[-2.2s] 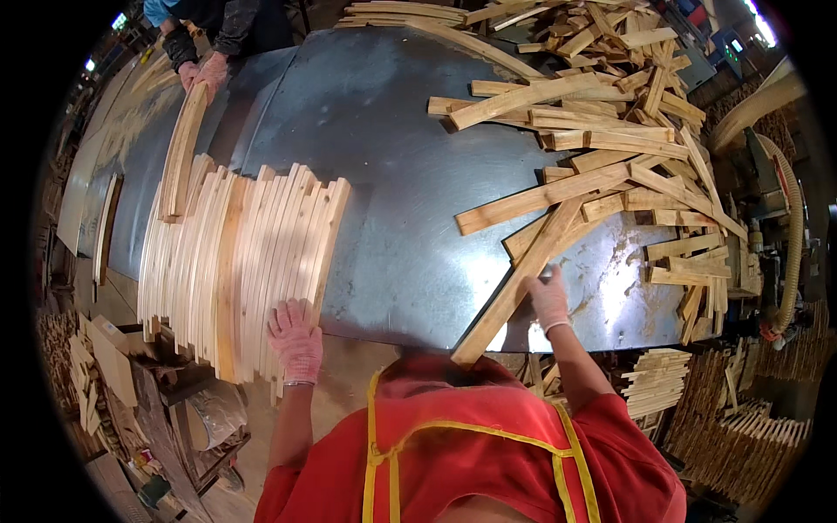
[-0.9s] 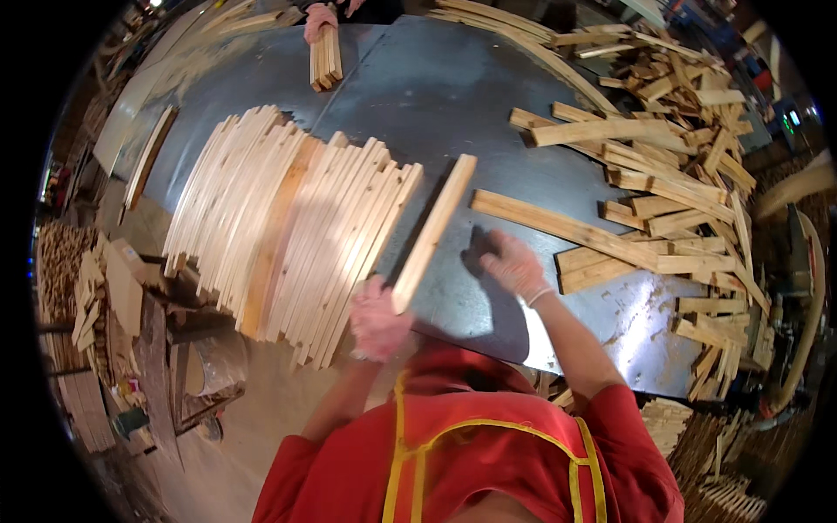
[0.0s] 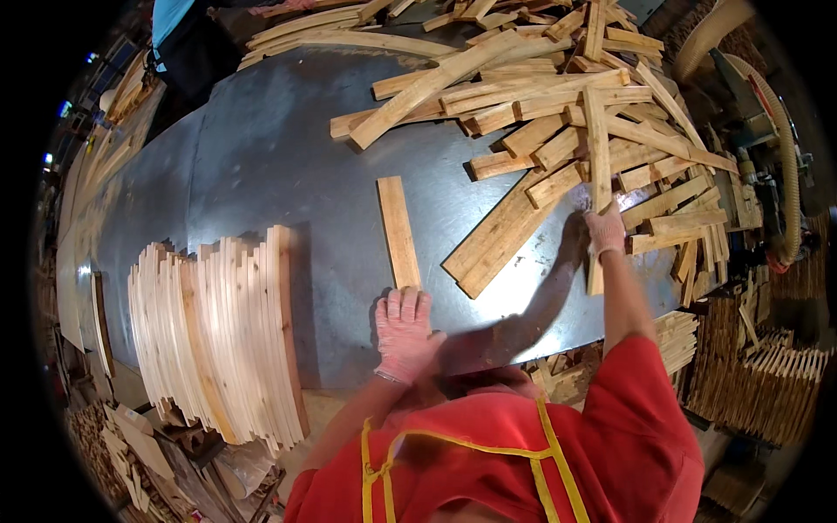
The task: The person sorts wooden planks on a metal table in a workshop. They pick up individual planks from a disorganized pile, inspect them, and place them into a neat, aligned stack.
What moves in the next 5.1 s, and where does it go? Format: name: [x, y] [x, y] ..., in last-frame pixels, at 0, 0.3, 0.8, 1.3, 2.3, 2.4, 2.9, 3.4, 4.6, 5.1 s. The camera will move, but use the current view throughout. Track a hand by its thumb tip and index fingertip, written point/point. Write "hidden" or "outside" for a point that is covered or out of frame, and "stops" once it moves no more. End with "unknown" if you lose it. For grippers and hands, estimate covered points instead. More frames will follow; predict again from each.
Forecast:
curved wooden plank: [403, 255] [359, 287] [280, 328] [280, 338] [280, 338] hidden hidden hidden hidden hidden
curved wooden plank: [598, 183] [449, 268] [298, 335] [294, 349] [294, 349] hidden hidden hidden hidden hidden
curved wooden plank: [641, 135] [641, 135] [641, 135] [641, 135] [319, 311] [303, 334] [305, 346] hidden hidden hidden
curved wooden plank: hidden hidden hidden [602, 158] [479, 230] [465, 257] [368, 318] [309, 331] [302, 353] hidden
curved wooden plank: hidden hidden hidden hidden [612, 159] [612, 159] [612, 159] [441, 242] [321, 357] [321, 357]
curved wooden plank: hidden hidden hidden hidden hidden hidden [680, 165] [680, 165] [478, 254] [412, 279]
curved wooden plank: hidden hidden hidden hidden hidden hidden [591, 172] [591, 172] [585, 170] [488, 290]
left hand: [439, 334]/[420, 296] [364, 341]/[340, 310] [317, 392]/[292, 374] [397, 356]/[375, 320] [336, 355]/[315, 334] [316, 368]/[288, 350] [391, 361]/[360, 327] [321, 365]/[295, 344] [429, 340]/[399, 301] [390, 371]/[379, 354]
right hand: [589, 211]/[606, 202] [445, 289]/[442, 281] [443, 273]/[433, 241] [451, 280]/[445, 255] [452, 235]/[471, 215] [439, 267]/[457, 250] [430, 249]/[424, 224] [472, 266]/[484, 243] [561, 183]/[568, 186] [467, 327]/[467, 312]

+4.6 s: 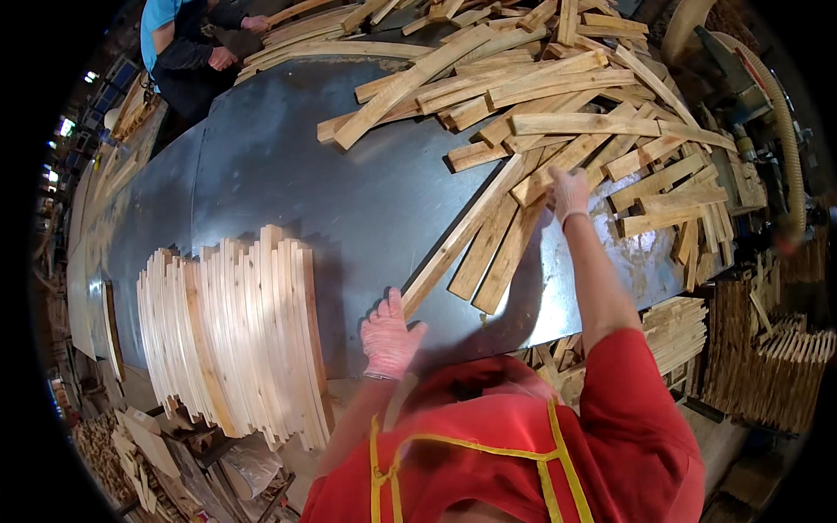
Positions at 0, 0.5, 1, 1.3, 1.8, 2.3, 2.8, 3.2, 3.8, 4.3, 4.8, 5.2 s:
curved wooden plank: [460, 238] [398, 265] [312, 324] [320, 322] hidden hidden hidden hidden hidden hidden hidden hidden
curved wooden plank: [573, 153] [472, 274] [319, 317] [320, 323] [320, 323] hidden hidden hidden hidden hidden hidden hidden
curved wooden plank: [585, 126] [585, 126] [585, 126] [454, 164] [399, 276] [341, 302] [332, 317] [332, 317] hidden hidden hidden hidden
curved wooden plank: hidden hidden hidden [581, 158] [533, 198] [357, 299] [344, 318] [344, 318] hidden hidden hidden hidden
curved wooden plank: hidden hidden hidden hidden [622, 110] [622, 110] [622, 110] [429, 174] [427, 223] [349, 331] stops
curved wooden plank: [494, 225] [494, 225] [494, 225] [494, 225] [494, 225] [494, 225] [502, 233] [499, 233] [541, 236] [559, 238] [573, 229] [573, 229]
curved wooden plank: [517, 242] [517, 242] [517, 242] [517, 242] [517, 242] [517, 242] [512, 255] [515, 247] [561, 247] [576, 245] [596, 246] [514, 303]
left hand: [421, 329]/[391, 290] [382, 361]/[372, 344] [349, 392]/[330, 366] [382, 383]/[360, 352] [417, 333]/[416, 316] [376, 375]/[347, 354] [400, 371]/[380, 336] [484, 311]/[471, 276] [476, 304]/[456, 281] [365, 371]/[340, 346] [400, 392]/[383, 359] [478, 348]/[450, 311]
right hand: [551, 169]/[561, 173] [457, 315]/[459, 301] [338, 366]/[344, 346] [490, 209]/[502, 185] [533, 180]/[557, 169] [357, 324]/[371, 291] [472, 271]/[492, 240] [500, 204]/[503, 175] [476, 296]/[481, 281] [558, 275]/[569, 238] [579, 303]/[610, 265] [483, 347]/[488, 326]

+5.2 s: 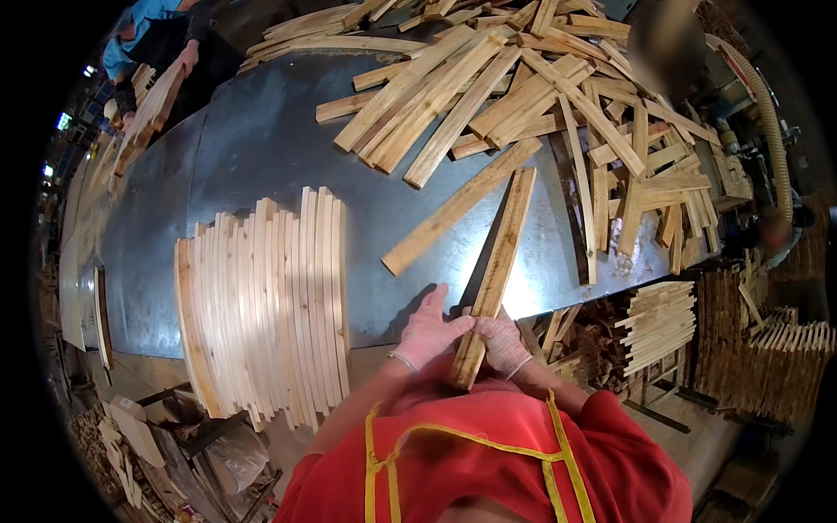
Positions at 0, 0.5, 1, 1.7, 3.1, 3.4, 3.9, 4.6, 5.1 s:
curved wooden plank: [463, 207] [456, 200] [425, 285] hidden hidden hidden hidden hidden hidden
curved wooden plank: [498, 268] [350, 272] [345, 289] hidden hidden hidden hidden hidden hidden
bunch of wooden planks: [451, 111] [451, 111] [451, 111] [453, 114] [366, 270] [376, 272] [356, 297] stops
curved wooden plank: hidden hidden hidden hidden hidden hidden [411, 270] [393, 287] [359, 286]
pair of wooden planks: hidden hidden hidden hidden hidden hidden [476, 255] [451, 277] [409, 285]
left hand: [465, 319]/[437, 285] [376, 328]/[372, 312] [358, 340]/[339, 317] [413, 223]/[387, 191] [399, 365]/[361, 335] [397, 352]/[372, 323] [435, 322]/[403, 297] [404, 363]/[386, 323] [384, 374]/[379, 349]
right hand: [470, 318]/[475, 299] [436, 229]/[425, 202] [393, 348]/[377, 338] [446, 169]/[458, 160] [376, 356]/[382, 321] [538, 201]/[549, 194] [460, 220]/[472, 225] [436, 256]/[454, 238] [390, 286]/[411, 257]

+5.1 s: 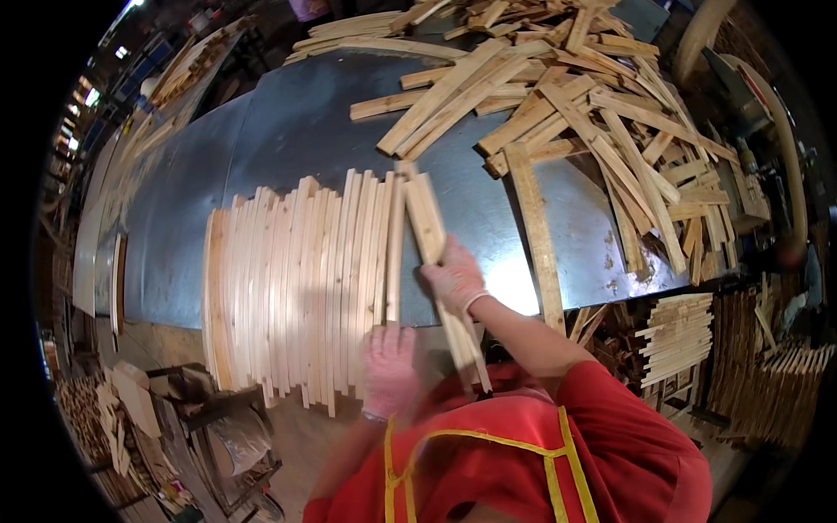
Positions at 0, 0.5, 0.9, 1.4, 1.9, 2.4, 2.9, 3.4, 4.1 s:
pair of wooden planks: [442, 272] [407, 275] hidden hidden hidden hidden hidden hidden hidden
curved wooden plank: [538, 238] [533, 232] [452, 265] [453, 259] [423, 261] hidden hidden hidden hidden
curved wooden plank: [647, 183] [647, 183] [646, 189] [584, 233] [443, 256] [435, 258] hidden hidden hidden
curved wooden plank: hidden [608, 135] [608, 135] [608, 135] [608, 135] [545, 203] [516, 212] [473, 261] [439, 264]
curved wooden plank: hidden hidden hidden [632, 158] [632, 158] [632, 158] [599, 206] [501, 264] [453, 259]
curved wooden plank: hidden hidden hidden hidden hidden [558, 143] [558, 143] [558, 143] [550, 210]
left hand: [409, 358]/[408, 331] [484, 335]/[469, 295] [476, 296]/[450, 262] [454, 296]/[433, 263] [450, 322]/[430, 282] [509, 293]/[485, 258] [499, 304]/[477, 277] [474, 335]/[462, 314] [507, 305]/[491, 268]
right hand: [424, 271]/[446, 246] [537, 236]/[546, 229] [619, 164]/[630, 160] [576, 258]/[592, 220] [462, 258]/[460, 246] [545, 256]/[548, 221] [592, 215]/[592, 193] [486, 281]/[493, 270] [527, 229]/[518, 212]

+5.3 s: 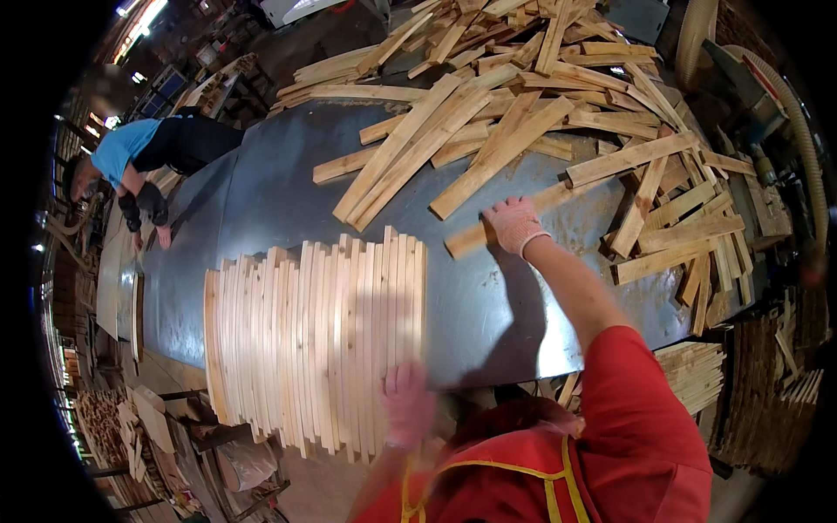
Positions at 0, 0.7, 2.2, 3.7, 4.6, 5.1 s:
reddish wooden plank: [523, 212] [556, 292] [562, 277] hidden hidden hidden
curved wooden plank: [501, 157] [504, 191] [429, 336] hidden hidden hidden
brown-streaked wooden plank: hidden hidden [635, 205] [458, 311] [316, 356] [314, 364]
curved wooden plank: hidden hidden [630, 157] [521, 239] [448, 332] [448, 332]
curved wooden plank: hidden hidden [679, 245] [679, 245] [593, 276] [480, 308]
left hand: [429, 394]/[418, 363] [420, 399]/[415, 373] [525, 377]/[508, 347] [471, 399]/[471, 372] [408, 401]/[386, 376] [510, 383]/[478, 352]
right hand: [498, 225]/[490, 214] [503, 183]/[497, 176] [619, 212]/[635, 202] [546, 273]/[548, 252] [577, 311]/[600, 282] [628, 179]/[633, 146]

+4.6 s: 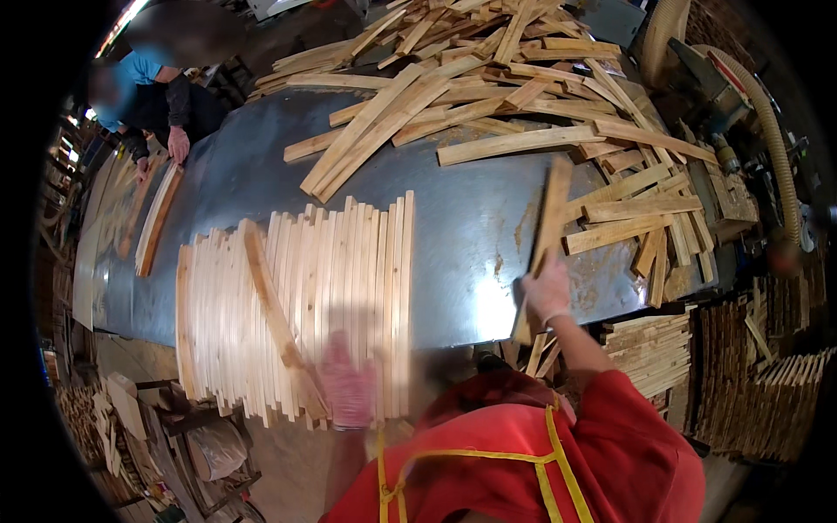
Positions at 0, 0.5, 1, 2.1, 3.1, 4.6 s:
curved wooden plank: [545, 248] [433, 276] [420, 267] hidden hidden hidden
curved wooden plank: [521, 143] [521, 143] [461, 153] hidden hidden hidden
bundle of wooden planks: hidden hidden hidden [420, 289] [412, 109] [398, 324]
left hand: [363, 362]/[341, 335] [465, 350]/[432, 319] [424, 336]/[416, 319] [435, 409]/[427, 392] [396, 228]/[315, 194] [423, 415]/[434, 404]
right hand: [528, 278]/[550, 251] [578, 158]/[584, 128] [515, 183]/[510, 154] [434, 265]/[445, 234] [476, 166]/[484, 115] [467, 368]/[460, 348]

